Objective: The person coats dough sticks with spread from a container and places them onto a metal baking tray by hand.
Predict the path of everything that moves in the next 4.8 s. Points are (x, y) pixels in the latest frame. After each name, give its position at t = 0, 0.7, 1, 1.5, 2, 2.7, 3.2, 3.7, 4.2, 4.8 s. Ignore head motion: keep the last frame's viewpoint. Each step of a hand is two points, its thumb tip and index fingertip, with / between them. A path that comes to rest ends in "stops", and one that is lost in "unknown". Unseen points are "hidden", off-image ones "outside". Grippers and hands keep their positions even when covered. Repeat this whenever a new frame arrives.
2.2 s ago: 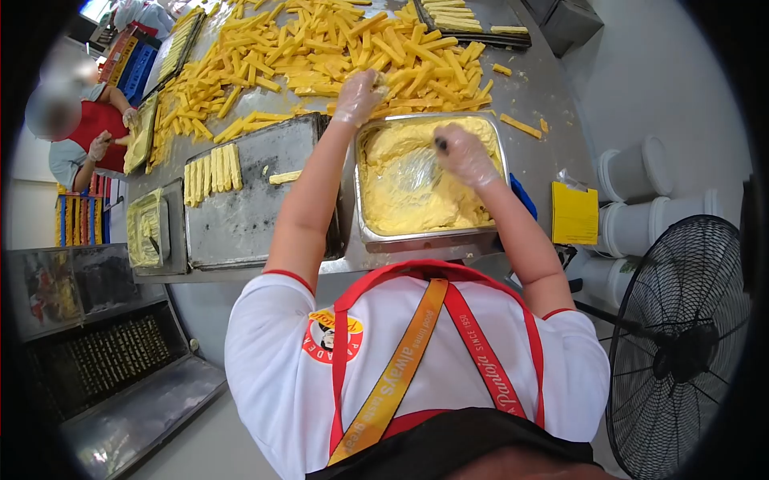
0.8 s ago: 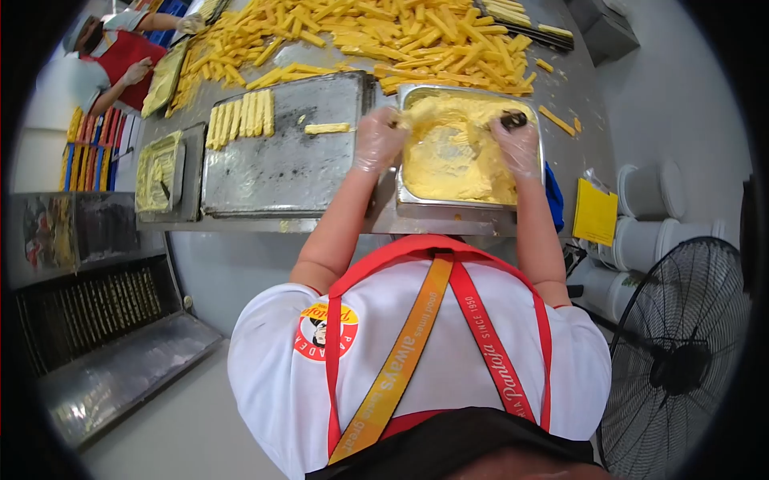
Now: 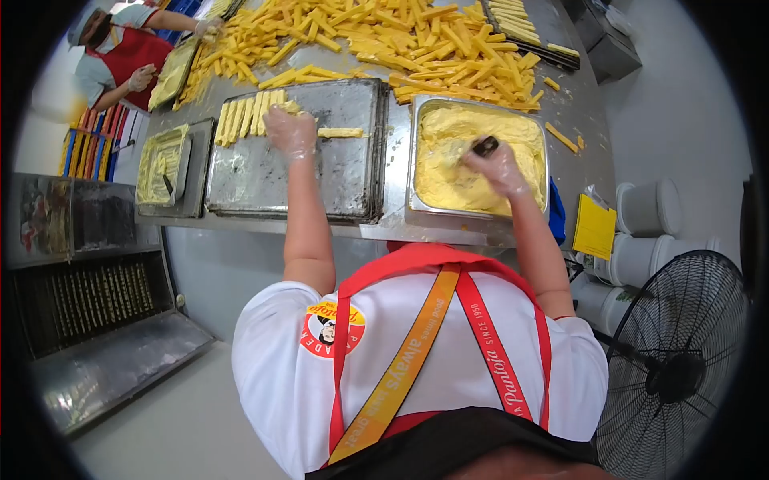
black-handled spatula: (478, 150) (488, 149) (505, 139) (517, 130) (521, 134) (518, 139) (501, 145) (491, 143) (476, 148) (485, 137)
yellow dough stick: (280, 103) (291, 118) (291, 118) (291, 118) (291, 118) (291, 118) (291, 118) (288, 119) (292, 108) (292, 108)
yellow dough stick: hidden hidden (464, 63) (463, 136) (461, 140) (439, 141) (296, 108) stops
left hand: (298, 115)/(285, 109) (471, 74)/(478, 65) (466, 78)/(463, 63) (442, 147)/(441, 125) (441, 146)/(438, 129) (421, 146)/(413, 139) (302, 129)/(293, 128) (290, 141)/(283, 136) (289, 133)/(284, 126) (435, 85)/(428, 71)
right hand: (472, 152)/(476, 149) (487, 146)/(487, 139) (502, 140)/(505, 133) (507, 129)/(503, 134) (507, 134)/(509, 141) (501, 140)/(504, 144) (486, 142)/(490, 147) (475, 143)/(482, 144) (462, 148)/(469, 145) (479, 143)/(483, 141)

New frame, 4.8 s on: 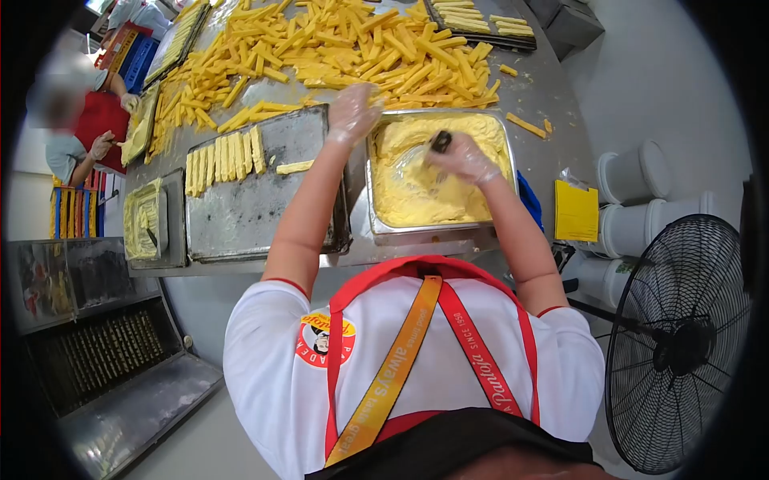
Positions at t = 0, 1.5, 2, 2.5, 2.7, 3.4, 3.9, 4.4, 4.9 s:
black-handled spatula: (437, 146) (458, 129) (460, 140) (434, 152) (446, 137) (465, 129) (451, 161) (472, 133) (464, 147)
yellow dough stick: (376, 100) (407, 148) (262, 145) stops
yellow dough stick: hidden hidden hidden hidden hidden hidden (412, 137) (416, 153) (406, 161)
left hand: (378, 102)/(368, 89) (384, 162)/(384, 150) (267, 161)/(260, 161) (267, 155)/(256, 154) (301, 120)/(288, 111) (372, 74)/(368, 69) (383, 146)/(381, 127) (390, 167)/(387, 141) (391, 172)/(386, 163)
right hand: (432, 154)/(437, 151) (448, 133)/(451, 137) (443, 145)/(448, 145) (423, 157)/(427, 154) (439, 139)/(445, 136) (455, 132)/(458, 127) (452, 157)/(454, 152) (454, 141)/(459, 138) (449, 146)/(449, 148)

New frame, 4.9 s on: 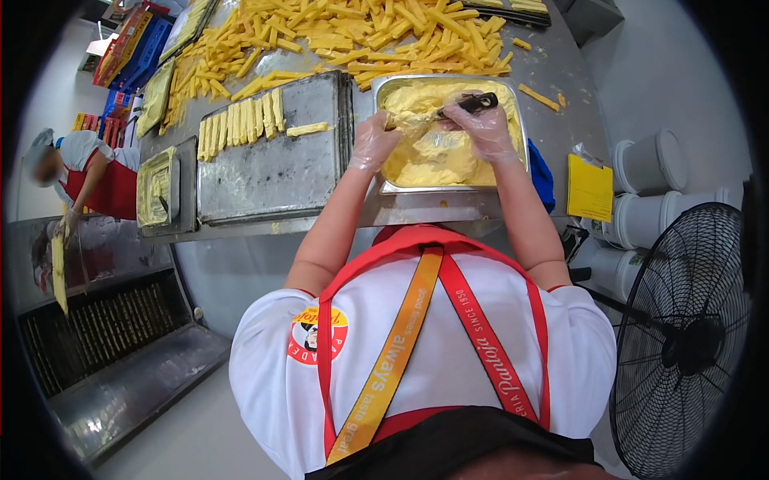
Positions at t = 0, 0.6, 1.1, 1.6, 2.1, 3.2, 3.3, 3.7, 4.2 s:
black-handled spatula: (470, 106) (480, 109) (450, 126) (471, 95) (468, 108) (480, 90) (476, 92) (475, 99) (443, 118)
yellow dough stick: (412, 120) (284, 99) (288, 105) stops
yellow dough stick: hidden hidden hidden hidden (431, 52) (424, 115) (419, 115) (299, 100) (299, 102)
left hand: (398, 133)/(394, 124) (291, 119)/(281, 120) (284, 132)/(274, 128) (435, 65)/(426, 57) (435, 64)/(428, 56) (408, 127)/(404, 117) (405, 128)/(401, 119) (302, 117)/(297, 118) (294, 118)/(278, 114)
right hand: (454, 104)/(455, 107) (467, 110)/(474, 111) (444, 124)/(451, 122) (458, 105)/(462, 103) (464, 107)/(471, 103) (465, 95)/(469, 93) (463, 96)/(465, 98) (463, 101)/(471, 105) (434, 123)/(440, 121)

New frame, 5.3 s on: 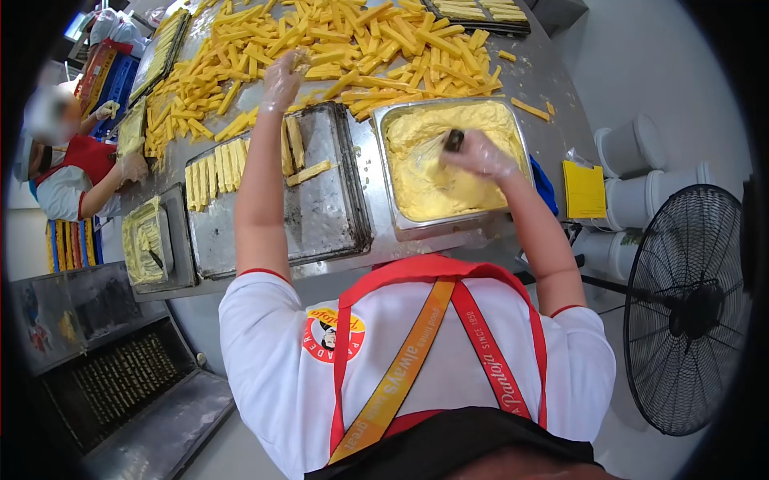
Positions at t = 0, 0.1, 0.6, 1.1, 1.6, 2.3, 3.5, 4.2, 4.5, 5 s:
black-handled spatula: (451, 145) (476, 117) (493, 113) (485, 120) (484, 117) (485, 128) (453, 143) (470, 161) (492, 114) (490, 127)
yellow dough stick: (317, 59) (328, 72) (429, 142) (433, 140) (430, 150) (312, 132) stops
yellow dough stick: hidden hidden hidden hidden hidden hidden (270, 115) (427, 146) (436, 144) (430, 146)
left hand: (305, 68)/(301, 56) (319, 74)/(314, 59) (415, 159)/(409, 151) (417, 157)/(412, 132) (420, 162)/(409, 155) (317, 154)/(308, 153) (248, 111)/(248, 110) (403, 152)/(403, 133) (417, 159)/(413, 135) (415, 160)/(407, 148)
right hand: (450, 146)/(454, 145) (464, 127)/(465, 127) (486, 118)/(488, 115) (476, 120)/(475, 125) (472, 125)/(475, 122) (475, 131)/(479, 131) (449, 146)/(450, 142) (473, 164)/(471, 154) (480, 121)/(481, 117) (479, 129)/(476, 131)

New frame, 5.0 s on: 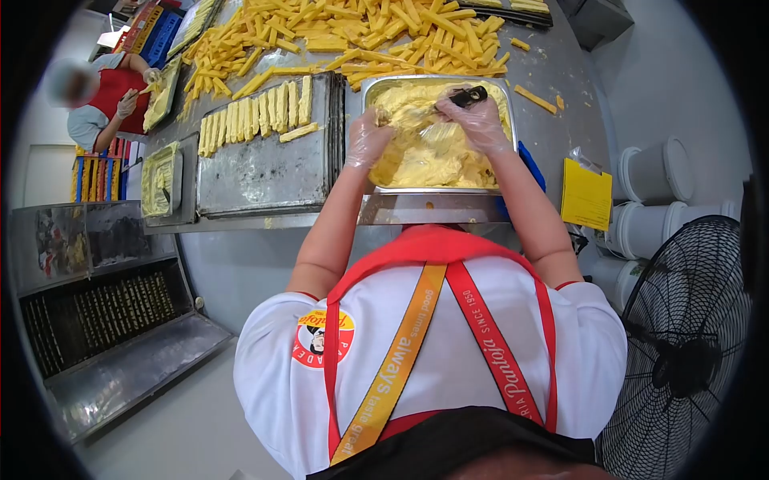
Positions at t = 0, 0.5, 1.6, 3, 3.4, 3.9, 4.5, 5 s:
black-handled spatula: (461, 100) (466, 89) (425, 115) (464, 91) (458, 97) (451, 99) (456, 102) (435, 115)
yellow dough stick: (408, 118) (417, 115) (322, 98) stops
yellow dough stick: hidden hidden hidden (406, 116) (405, 120) (398, 122) (198, 186) (198, 185)
left hand: (390, 129)/(385, 117) (391, 134)/(395, 115) (299, 99)/(283, 99) (385, 126)/(383, 105) (387, 131)/(383, 109) (381, 141)/(374, 131) (197, 202)/(192, 201) (188, 159)/(177, 153)
right hand: (447, 100)/(447, 103) (450, 93)/(455, 95) (417, 116)/(422, 112) (450, 93)/(457, 90) (437, 100)/(443, 100) (435, 102)/(440, 106) (439, 108)/(445, 103) (422, 121)/(424, 117)

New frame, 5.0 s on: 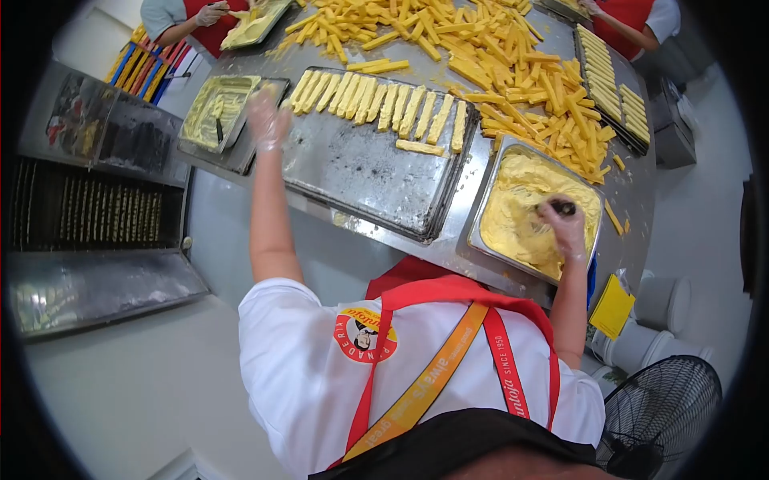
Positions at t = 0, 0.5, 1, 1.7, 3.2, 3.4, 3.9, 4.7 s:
black-handled spatula: (559, 208) (584, 201) (569, 208) (594, 209) (575, 200) (565, 208) (550, 213) (555, 225)
yellow dough stick: (384, 67) (391, 65) (404, 48) (536, 199) (286, 142) stops
left hand: (282, 106)/(273, 93) (376, 60)/(377, 58) (406, 55)/(404, 42) (515, 198)/(522, 177) (275, 160)/(267, 159) (272, 155)/(262, 148) (501, 98)/(500, 86) (526, 93)/(529, 85)
right hand: (546, 207)/(548, 203) (565, 198)/(568, 194) (566, 204)/(570, 201) (587, 206)/(590, 204) (560, 199)/(563, 203) (551, 207)/(556, 206) (550, 212)/(552, 205) (558, 226)/(559, 217)

